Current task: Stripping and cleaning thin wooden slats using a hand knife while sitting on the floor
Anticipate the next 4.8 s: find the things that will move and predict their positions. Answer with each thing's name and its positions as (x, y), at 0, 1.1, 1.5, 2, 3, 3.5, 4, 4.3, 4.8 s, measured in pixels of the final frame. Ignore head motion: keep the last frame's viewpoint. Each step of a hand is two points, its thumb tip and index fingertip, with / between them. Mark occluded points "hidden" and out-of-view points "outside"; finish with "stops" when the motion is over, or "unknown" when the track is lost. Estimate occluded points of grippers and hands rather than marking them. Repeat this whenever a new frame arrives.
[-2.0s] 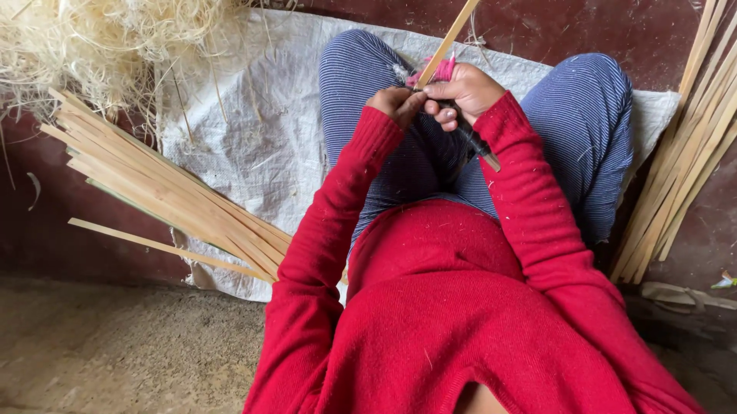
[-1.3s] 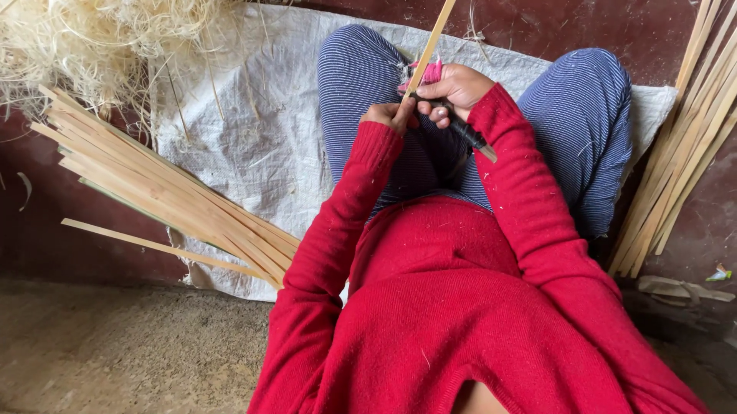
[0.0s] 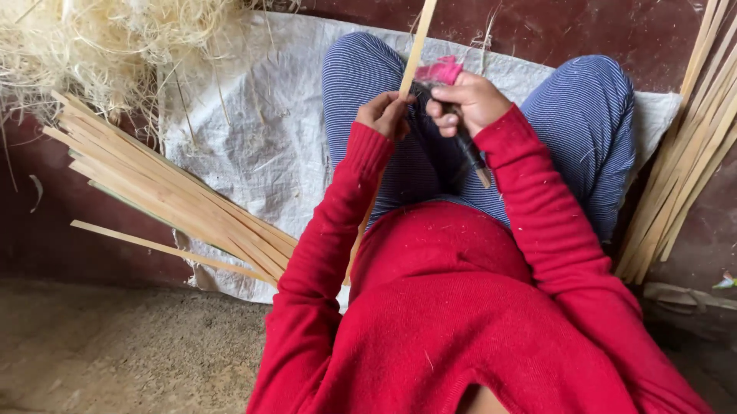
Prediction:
thin wooden slat: (404, 92) (411, 121) (410, 155) (403, 104) (421, 113) (410, 160) (374, 108) (390, 107) (404, 113)
black-handled knife: (462, 136) (485, 101) (516, 77) (491, 118) (476, 127) (539, 88) (516, 98) (494, 121) (463, 145)
left hand: (404, 98)/(412, 99) (411, 139)/(411, 137) (394, 180)/(395, 188) (403, 109)/(420, 115) (420, 123)/(422, 140) (390, 177)/(393, 196) (382, 121)/(390, 113) (389, 111)/(403, 105) (404, 112)/(413, 111)
right hand: (433, 94)/(413, 74) (452, 60)/(436, 47) (495, 36)/(481, 22) (465, 70)/(452, 63) (442, 91)/(436, 72) (519, 44)/(522, 41) (501, 48)/(487, 38) (471, 62)/(477, 86) (423, 105)/(406, 98)

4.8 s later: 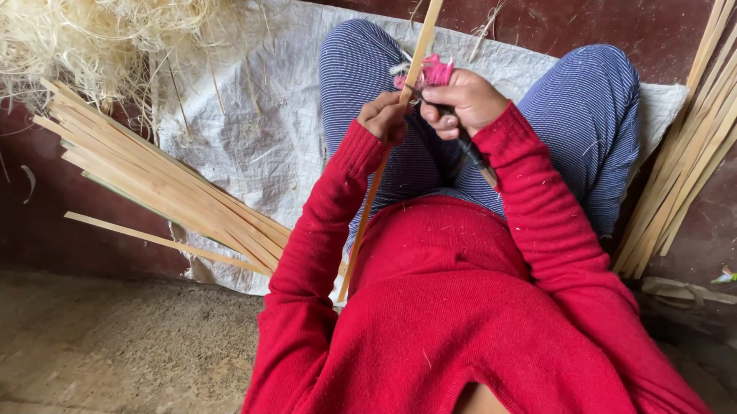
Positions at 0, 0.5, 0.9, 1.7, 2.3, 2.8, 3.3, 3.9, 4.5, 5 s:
thin wooden slat: (403, 103) (416, 93) (418, 91) (415, 129) (399, 110) (415, 96) (421, 86) (427, 85) (431, 101) (396, 127)
black-handled knife: (463, 137) (462, 135) (463, 134) (489, 98) (496, 100) (474, 122) (467, 139) (476, 134) (498, 106) (547, 77)
left hand: (403, 102)/(413, 101) (418, 106)/(407, 119) (419, 102)/(418, 122) (415, 142)/(414, 168) (400, 114)/(404, 121) (414, 100)/(421, 106) (421, 101)/(420, 100) (430, 103)/(424, 113) (431, 113)/(432, 125) (394, 140)/(396, 144)
right hand: (423, 95)/(405, 87) (418, 100)/(404, 90) (419, 99)/(404, 94) (459, 60)/(445, 52) (475, 43)/(454, 29) (446, 73)/(427, 56) (424, 99)/(412, 83) (432, 96)/(415, 88) (470, 52)/(454, 49) (528, 10)/(515, 7)

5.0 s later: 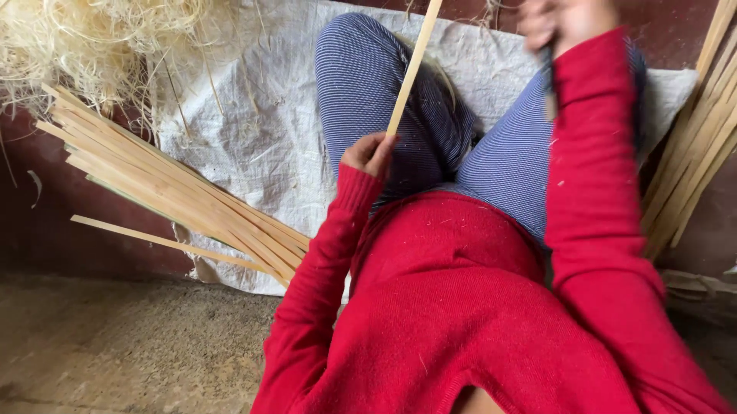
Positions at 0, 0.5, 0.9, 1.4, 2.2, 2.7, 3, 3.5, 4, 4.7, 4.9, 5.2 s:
thin wooden slat: (394, 124) (414, 90) (421, 130) (420, 85) (405, 113) (417, 109) (425, 86) (415, 122) (388, 157) (411, 78) (417, 68) (422, 70)
black-handled knife: (547, 69) (468, 128) (512, 71) (463, 131) (527, 72) (511, 80) (472, 116) (516, 85) (593, 47) (471, 128) (467, 130) (474, 121)
left hand: (393, 138)/(395, 142) (413, 102)/(418, 100) (413, 144)/(419, 147) (416, 104)/(418, 104) (406, 127)/(405, 118) (413, 115)/(417, 123) (421, 98)/(420, 98) (407, 134)/(407, 134) (375, 177)/(379, 181) (410, 89)/(418, 73) (415, 86)/(423, 68) (428, 84)/(426, 88)
right hand: (525, 1)/outside (426, 88)/(406, 76) (476, 33)/(462, 13) (425, 86)/(411, 79) outside/(511, 2) (494, 25)/(480, 12) (438, 76)/(425, 63) (483, 39)/(483, 29) outside (430, 79)/(416, 64) (422, 83)/(410, 55) (426, 79)/(415, 71)

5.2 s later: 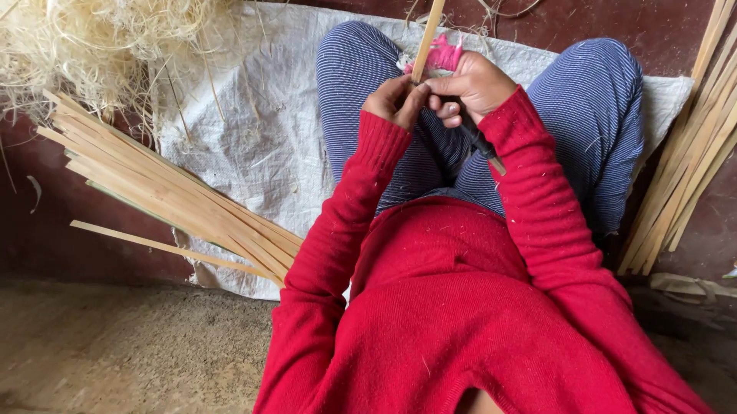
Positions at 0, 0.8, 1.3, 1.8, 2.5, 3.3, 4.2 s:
thin wooden slat: (417, 75) (427, 74) (433, 62) (412, 90) (408, 103) (422, 104) (409, 142)
black-handled knife: (469, 125) (477, 125) (481, 117) (462, 124) (505, 93) (480, 112) (491, 86)
left hand: (423, 88)/(421, 93) (432, 88)/(426, 106) (430, 82)/(431, 100) (411, 104)/(417, 115) (406, 115)/(413, 121) (416, 112)/(421, 127) (403, 158)/(407, 172)
right hand: (421, 83)/(411, 76) (431, 84)/(427, 88) (438, 74)/(429, 76) (419, 88)/(415, 90) (483, 30)/(474, 24) (441, 71)/(425, 64) (459, 43)/(453, 41)

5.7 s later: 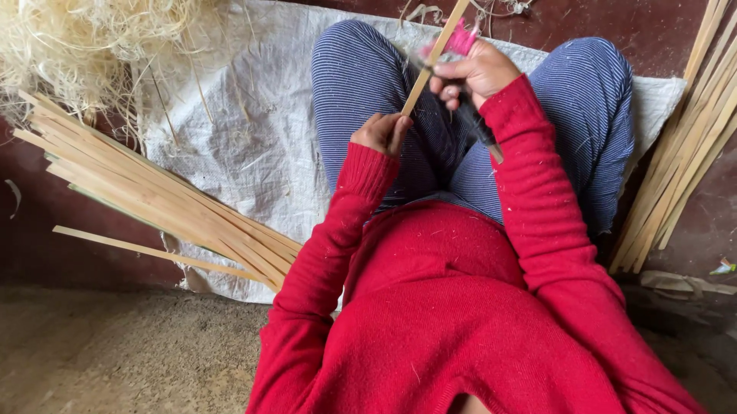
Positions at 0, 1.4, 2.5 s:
thin wooden slat: (409, 107) (403, 136) (404, 95)
black-handled knife: (470, 113) (492, 89) (460, 136)
left hand: (405, 124)/(408, 123) (398, 151)/(399, 151) (404, 105)/(403, 108)
right hand: (438, 64)/(428, 49) (463, 37)/(456, 27) (422, 87)/(404, 76)

